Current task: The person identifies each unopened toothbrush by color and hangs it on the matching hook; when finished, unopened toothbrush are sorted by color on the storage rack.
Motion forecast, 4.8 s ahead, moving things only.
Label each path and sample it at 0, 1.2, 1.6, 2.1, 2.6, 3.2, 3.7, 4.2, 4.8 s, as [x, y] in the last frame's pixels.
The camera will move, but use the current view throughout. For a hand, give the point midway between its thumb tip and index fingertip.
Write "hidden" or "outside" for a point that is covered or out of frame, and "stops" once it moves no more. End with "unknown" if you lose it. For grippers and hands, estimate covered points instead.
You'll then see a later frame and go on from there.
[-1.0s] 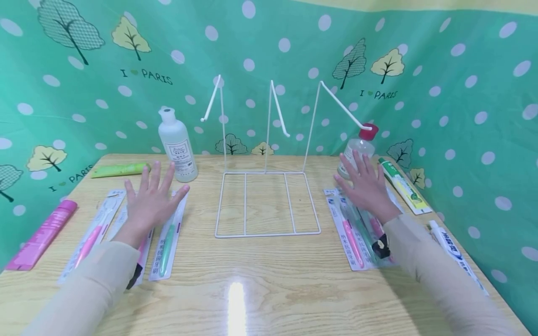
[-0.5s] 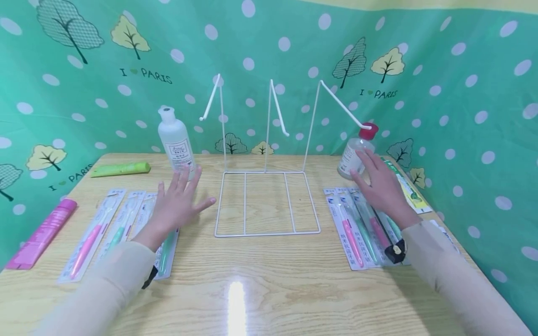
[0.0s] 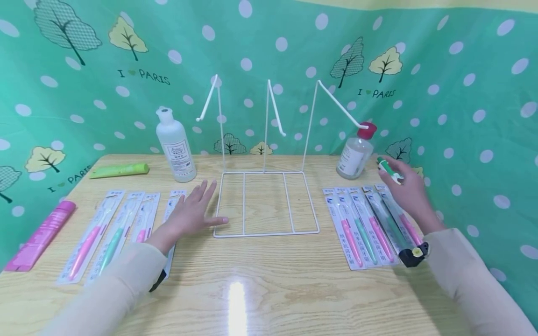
packaged pink toothbrush: [405, 222] [403, 222] [404, 222] [404, 220] [412, 208] [398, 192] [379, 181] [370, 178] [349, 175]
right hand: [384, 163] [393, 206] [393, 207] [395, 207] [404, 190] [398, 174] [385, 170] [376, 169] [353, 164]

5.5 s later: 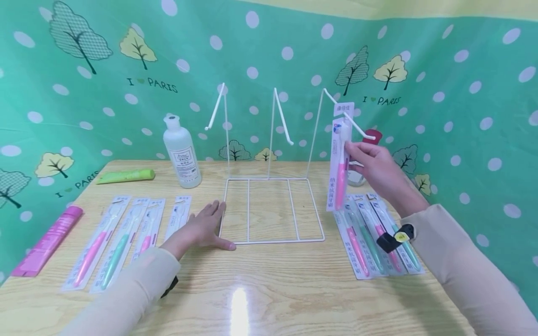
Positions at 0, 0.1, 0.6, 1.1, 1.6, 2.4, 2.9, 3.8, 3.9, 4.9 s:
packaged pink toothbrush: [340, 159] [338, 154] [327, 140] [320, 133] [317, 128] stops
right hand: [341, 146] [339, 142] [330, 129] [323, 121] [320, 118] [331, 131] [362, 155] [393, 206] [390, 212] [389, 218]

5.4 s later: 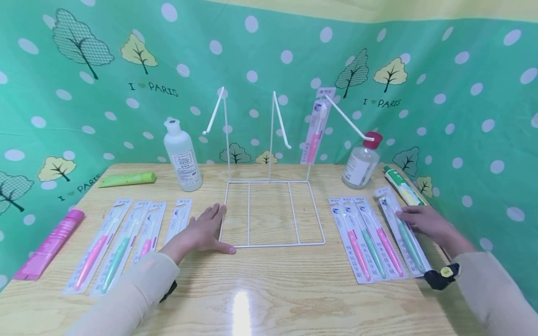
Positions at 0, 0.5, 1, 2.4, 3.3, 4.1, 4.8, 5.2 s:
packaged green toothbrush: [403, 230] [398, 209] [355, 193] [289, 188] [273, 144] [271, 132] stops
right hand: [397, 213] [396, 193] [357, 182] [291, 179] [275, 132] [273, 123] [289, 132] [317, 154]

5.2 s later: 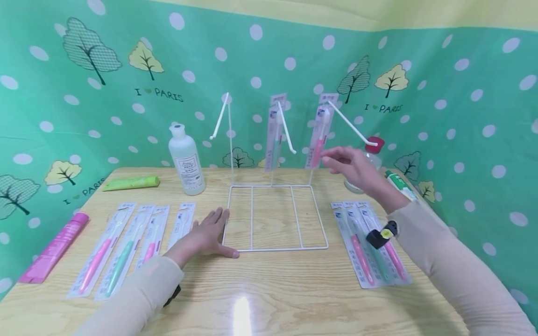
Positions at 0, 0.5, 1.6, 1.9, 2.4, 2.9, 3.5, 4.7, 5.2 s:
packaged pink toothbrush: [388, 246] [388, 246] [387, 241] [391, 239] [389, 239] [396, 229] [389, 199] [348, 175] [331, 153]
right hand: [320, 158] [364, 184] [375, 223] [378, 222] [381, 221] [393, 209] [396, 188] [351, 165] [335, 144]

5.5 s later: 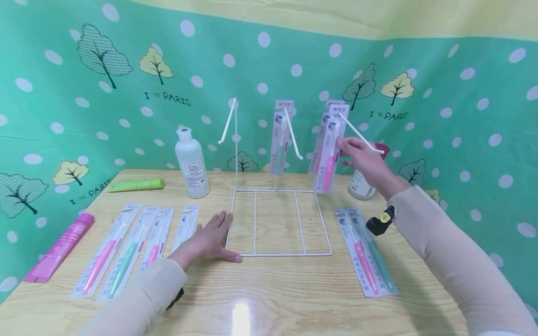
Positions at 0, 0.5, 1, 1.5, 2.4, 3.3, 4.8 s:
packaged green toothbrush: [372, 247] [372, 247] [372, 247] [372, 247] [372, 247] [385, 246] [381, 219]
right hand: [334, 141] [330, 135] [341, 146] [366, 183] [365, 230] [376, 229] [377, 200]

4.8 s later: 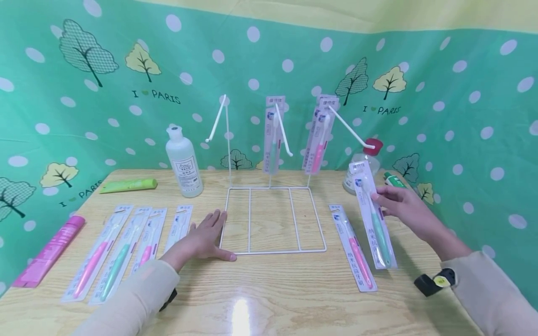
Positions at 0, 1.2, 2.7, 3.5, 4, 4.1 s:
packaged green toothbrush: [374, 215] [293, 199] [274, 144] [272, 139] stops
right hand: [370, 196] [297, 188] [276, 135] [321, 164] [351, 203] [352, 211]

